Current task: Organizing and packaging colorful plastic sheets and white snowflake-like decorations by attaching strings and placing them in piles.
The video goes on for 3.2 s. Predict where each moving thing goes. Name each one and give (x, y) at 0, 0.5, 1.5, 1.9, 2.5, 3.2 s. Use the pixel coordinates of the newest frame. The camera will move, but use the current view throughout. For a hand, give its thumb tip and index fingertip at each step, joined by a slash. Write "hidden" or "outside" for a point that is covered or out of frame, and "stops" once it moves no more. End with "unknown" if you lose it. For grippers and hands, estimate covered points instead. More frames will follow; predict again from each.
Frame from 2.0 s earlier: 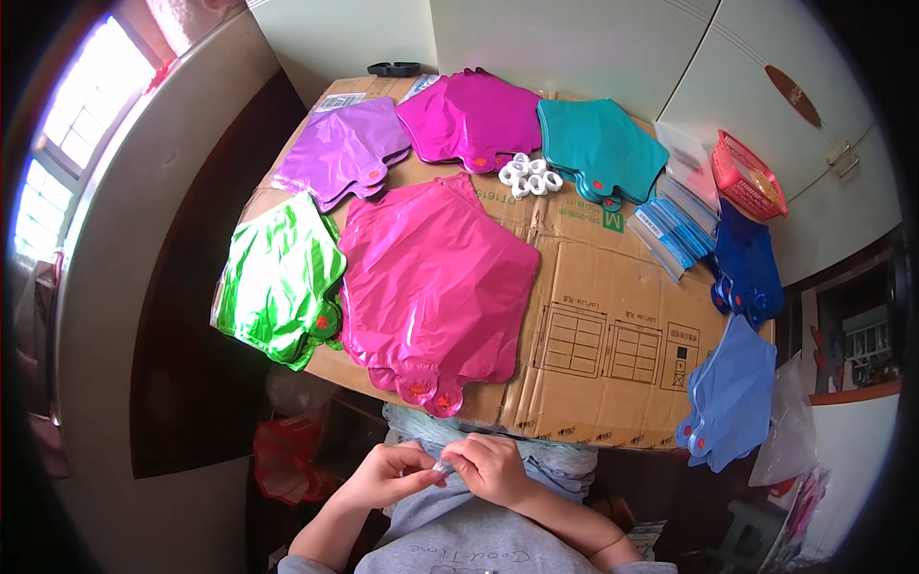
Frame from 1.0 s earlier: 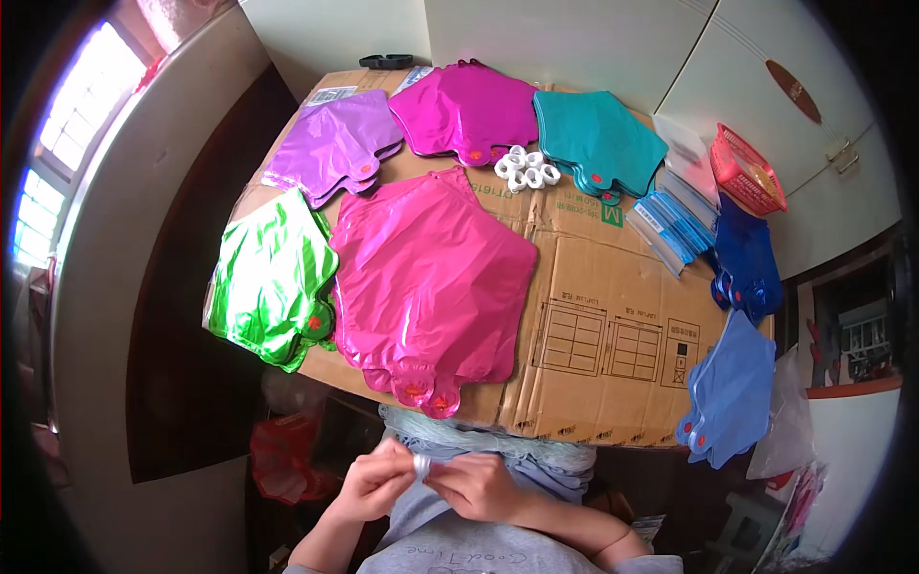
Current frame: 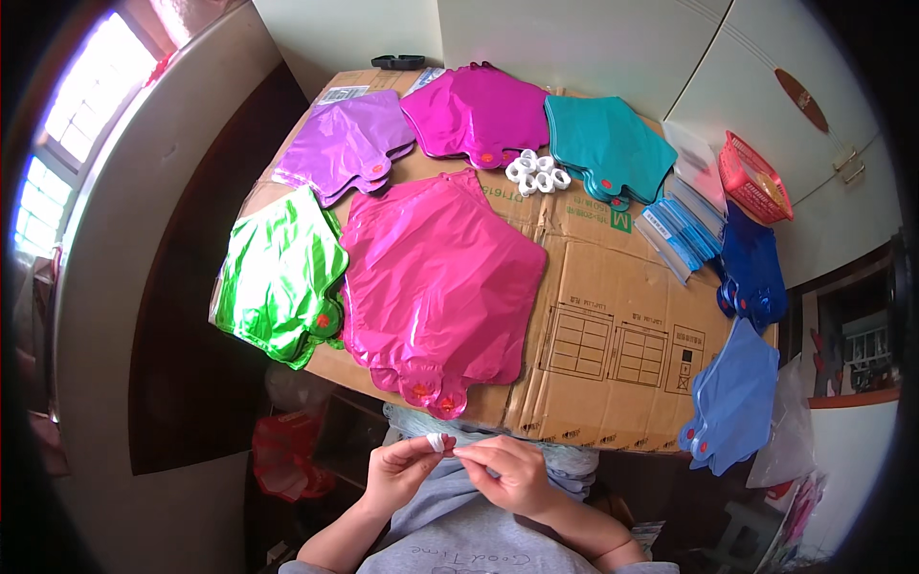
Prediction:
white ribbon coil: (437, 442) (459, 464) hidden hidden (507, 182) (507, 182)
bundle of pale ribbon strands: (491, 438) (491, 438) (491, 438) (491, 438) (491, 438) (475, 447)
left hand: (437, 455)/(444, 437) (458, 472)/(459, 461) (499, 198)/(503, 193) (495, 200)/(502, 196) (449, 491)/(467, 479) (361, 424)/(370, 401)
right hand: (465, 458)/(459, 449) (469, 467)/(455, 451) (574, 388)/(585, 370) (573, 394)/(580, 378) (534, 482)/(532, 459) (584, 466)/(587, 449)

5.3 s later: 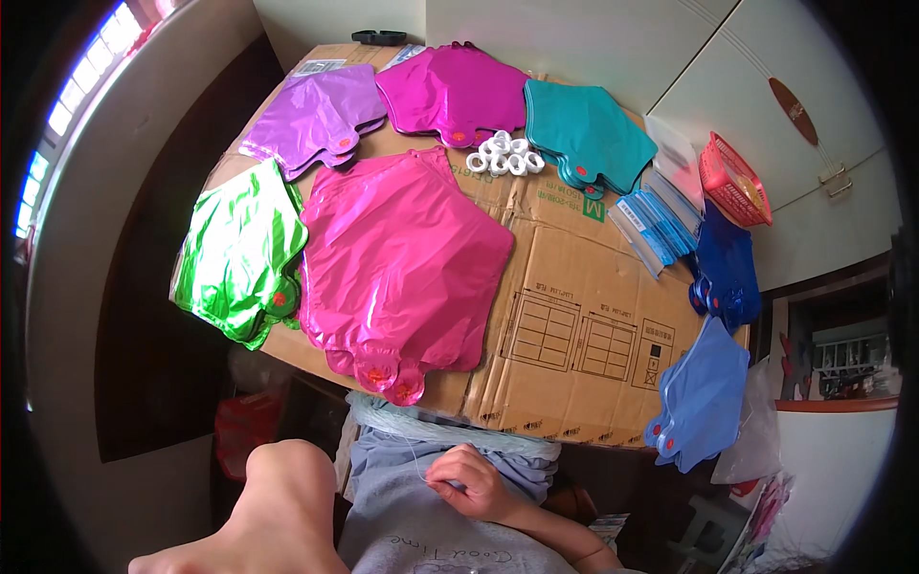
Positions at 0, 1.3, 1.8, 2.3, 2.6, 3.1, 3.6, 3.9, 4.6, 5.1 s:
white ribbon coil: (419, 466) (355, 479) (206, 388) (362, 478) (391, 481) (431, 463) (394, 477) (375, 472) (385, 470) (372, 432)
right hand: (429, 483)/(433, 477) (361, 499)/(355, 460) (387, 464)/(382, 451) (367, 501)/(365, 440) (412, 486)/(406, 480) (438, 479)/(437, 476) (408, 466)/(405, 463) (399, 472)/(398, 469) stops

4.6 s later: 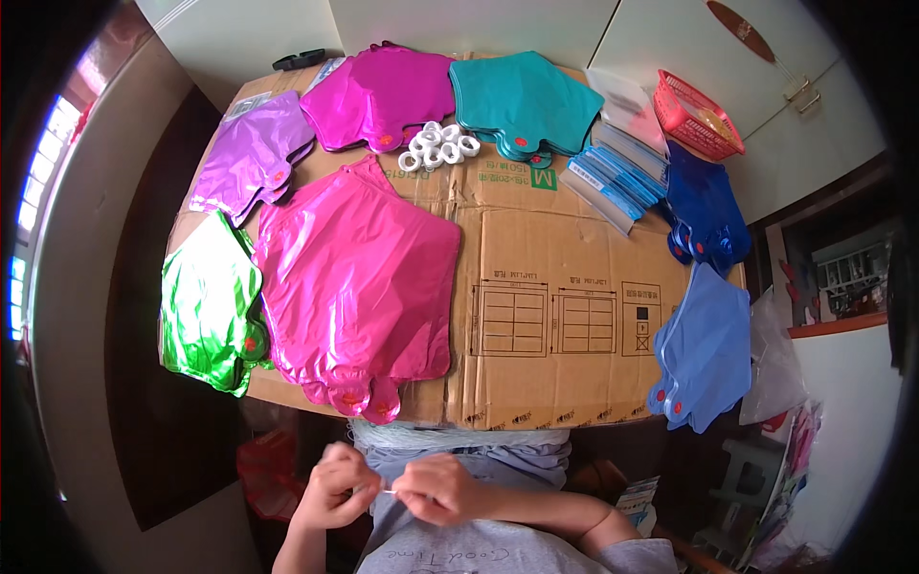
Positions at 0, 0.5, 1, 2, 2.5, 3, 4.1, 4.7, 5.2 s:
white ribbon coil: (385, 488) (366, 453) (343, 477) (266, 422) (101, 412) (357, 493) (409, 487) (374, 499) (386, 495)
left hand: (376, 497)/(381, 487) (363, 475)/(375, 464) (360, 488)/(368, 476) (252, 414)/(255, 416) (92, 420)/(98, 418) (345, 497)/(343, 493) (394, 490)/(405, 481) (373, 501)/(381, 496) (379, 503)/(385, 499)
right hand: (400, 490)/(395, 488) (397, 485)/(396, 480) (393, 482)/(391, 476) (497, 445)/(493, 422) (490, 442)/(483, 419) (377, 503)/(366, 486) (416, 477)/(413, 473) (401, 487)/(397, 484) (396, 500)/(395, 494)

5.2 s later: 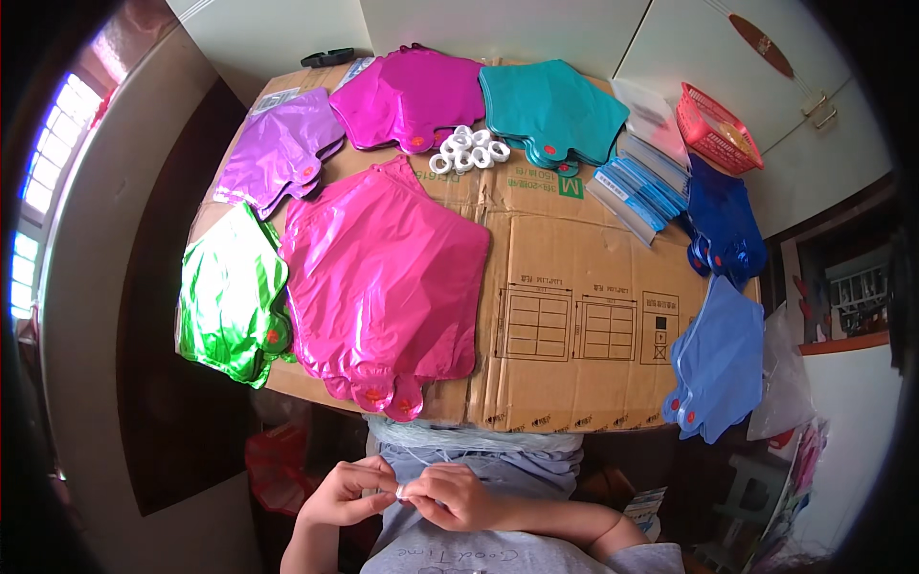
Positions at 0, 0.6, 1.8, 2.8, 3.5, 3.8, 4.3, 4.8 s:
white ribbon coil: (401, 492) (230, 398) (422, 467) (420, 470) (432, 471) (437, 467) (403, 454) (428, 447)
left hand: (393, 500)/(400, 496) (234, 403)/(234, 403) (409, 477)/(424, 468) (419, 480)/(431, 472) (424, 481)/(435, 473) (427, 479)/(440, 469) (393, 456)/(407, 454) (427, 462)/(438, 446)
right hand: (411, 498)/(411, 492) (504, 452)/(505, 427) (442, 479)/(439, 475) (436, 484)/(437, 476) (448, 481)/(447, 473) (454, 467)/(451, 463) (436, 468)/(433, 438) (438, 465)/(443, 460)

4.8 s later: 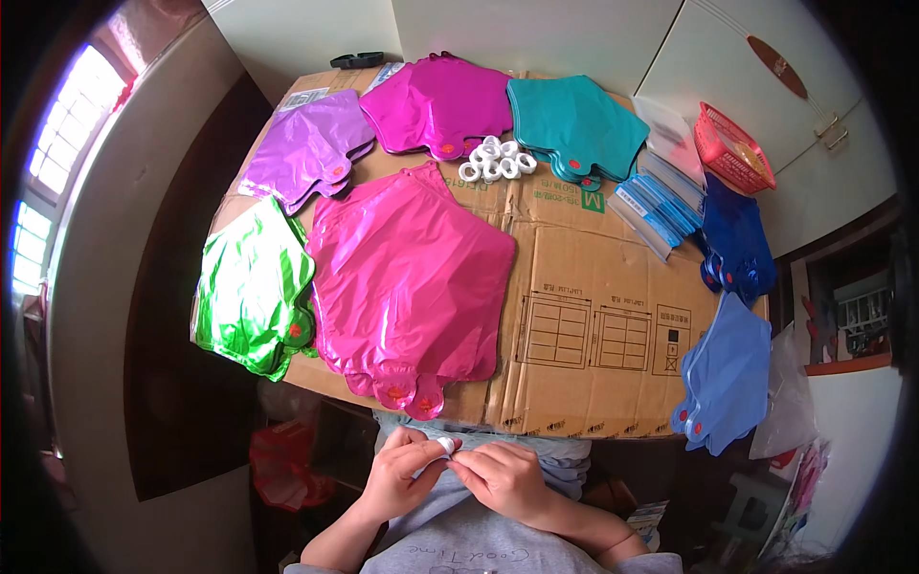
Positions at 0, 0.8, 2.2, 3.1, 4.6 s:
white ribbon coil: (447, 446) (452, 465) (479, 195) (476, 186) (476, 186)
bundle of pale ribbon strands: (480, 438) (480, 438) (480, 438) (480, 438) (445, 447)
left hand: (441, 462)/(454, 446) (451, 472)/(456, 469) unknown
right hand: (453, 465)/(459, 460) (465, 470)/(457, 460) (491, 200)/(491, 200) (560, 504)/(545, 489) (476, 461)/(477, 430)

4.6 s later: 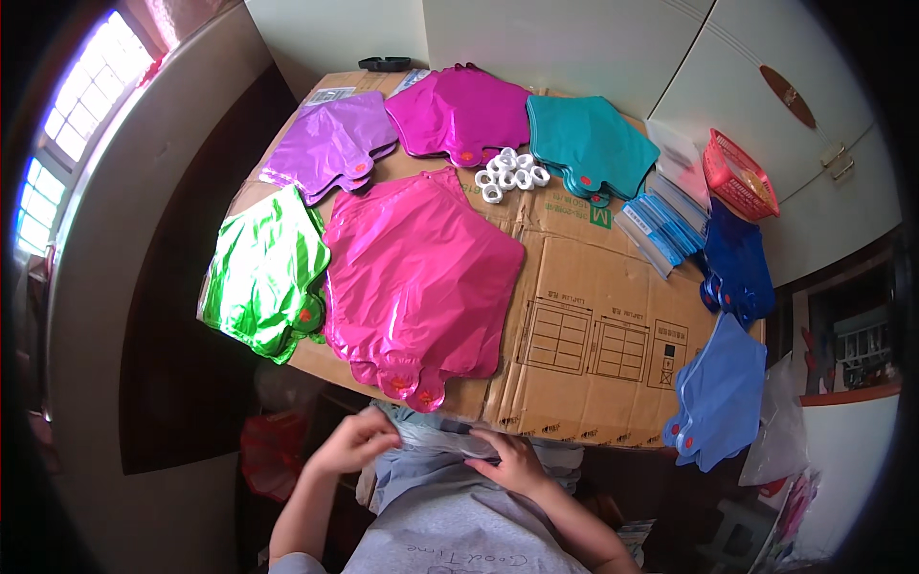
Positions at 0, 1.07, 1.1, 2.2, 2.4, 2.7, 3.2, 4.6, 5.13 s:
white ribbon strand: hidden (242, 394) (242, 394) (423, 441) (428, 463) (416, 466) (393, 461) (320, 403) (222, 394)
bundle of pale ribbon strands: (442, 438) (467, 443) stops
left hand: (396, 442)/(398, 439) (136, 342)/(144, 339) (131, 340)/(139, 337) (418, 450)/(417, 444) (415, 466)/(420, 463) (411, 476)/(411, 474) (388, 475)/(392, 470) (300, 405)/(295, 409) (158, 367)/(156, 368)
right hand: (469, 461)/(472, 431) (488, 446)/(488, 436) (488, 446)/(488, 436) (429, 465)/(429, 456) (440, 467)/(441, 458) (423, 482)/(423, 476) (407, 478)/(406, 474) (525, 454)/(525, 446) (507, 465)/(508, 436)

